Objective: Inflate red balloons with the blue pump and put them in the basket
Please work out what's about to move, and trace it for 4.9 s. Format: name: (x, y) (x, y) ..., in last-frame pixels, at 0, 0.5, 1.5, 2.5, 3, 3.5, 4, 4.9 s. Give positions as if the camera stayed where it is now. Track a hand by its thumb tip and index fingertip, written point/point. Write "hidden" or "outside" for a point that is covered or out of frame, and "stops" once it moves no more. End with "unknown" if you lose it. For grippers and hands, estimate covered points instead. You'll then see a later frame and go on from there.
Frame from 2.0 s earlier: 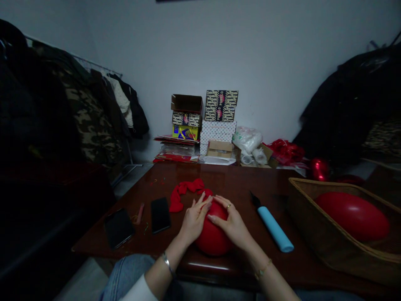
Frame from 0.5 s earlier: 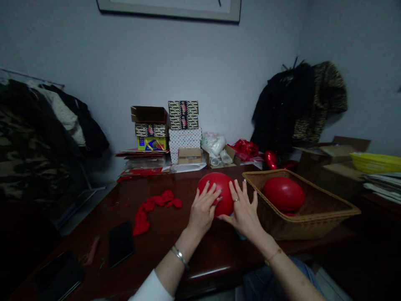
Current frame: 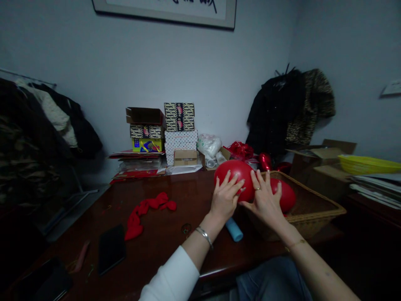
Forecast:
large inflated red balloon: (235, 181) (258, 178) (270, 188) (270, 190) (270, 191) (274, 193) (275, 195) (275, 196)
left hand: (237, 192)/(245, 183) (266, 189)/(275, 179) (282, 199)/(287, 189) (286, 209)/(285, 200) (269, 201)/(268, 185) (265, 199)/(263, 183) (255, 197)/(249, 181) (173, 211)/(170, 200)
right hand: (242, 197)/(254, 173) (269, 194)/(285, 168) (293, 199)/(291, 177) (284, 183)/(280, 174) (279, 189)/(278, 175) (278, 187)/(280, 172) (267, 184)/(271, 169) (213, 219)/(215, 205)

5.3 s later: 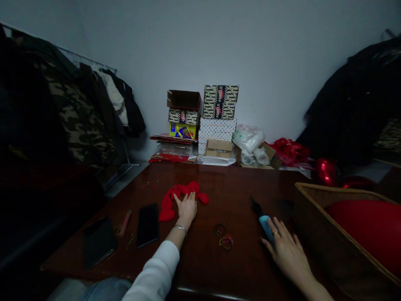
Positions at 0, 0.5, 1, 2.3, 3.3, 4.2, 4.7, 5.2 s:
blue hand pump: (268, 229) (270, 230) (268, 231) (237, 244) (233, 247) (221, 248) (212, 251) (227, 273)
small red balloon: (203, 198) (204, 197) (205, 198) (207, 203) (199, 211) (190, 209) (184, 213) (181, 206)
left hand: (195, 201)/(196, 193) (197, 195)/(196, 194) (197, 199)/(197, 197) (206, 202)/(206, 199) (203, 208)/(210, 208) (197, 205)/(202, 212) (191, 207)/(194, 217) (191, 207)/(194, 216)
right hand: (265, 237)/(270, 220) (269, 238)/(274, 223) (274, 241)/(274, 225) (253, 262)/(244, 235) (248, 269)/(240, 238) (231, 271)/(227, 240) (220, 277)/(216, 244) outside/(230, 271)

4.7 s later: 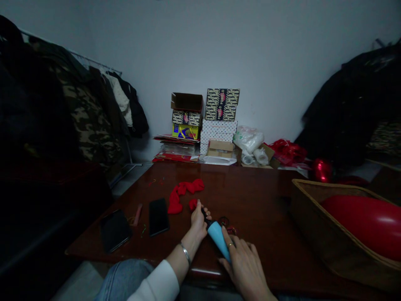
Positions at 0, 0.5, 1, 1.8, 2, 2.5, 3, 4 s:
blue hand pump: (219, 238) (232, 258) (232, 256) (225, 243) (223, 242) (231, 261) (229, 256) (224, 246)
small red balloon: (193, 205) (190, 198) (196, 200) (197, 202) (195, 202) (192, 199) (190, 193) (196, 201)
right hand: (228, 256)/(223, 229) (243, 278)/(237, 249) (244, 276)/(238, 248) (237, 261)/(230, 235) (237, 261)/(228, 235) (246, 283)/(237, 253) unknown

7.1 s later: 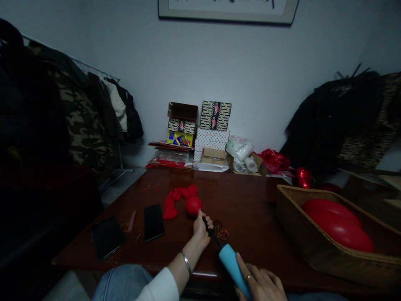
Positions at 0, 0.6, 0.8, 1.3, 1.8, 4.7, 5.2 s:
blue hand pump: (231, 263) (221, 249) (222, 252) (226, 258) (230, 264) (227, 261) (227, 260)
right hand: (245, 285)/(236, 256) (232, 266)/(224, 243) (233, 272)/(225, 247) unknown

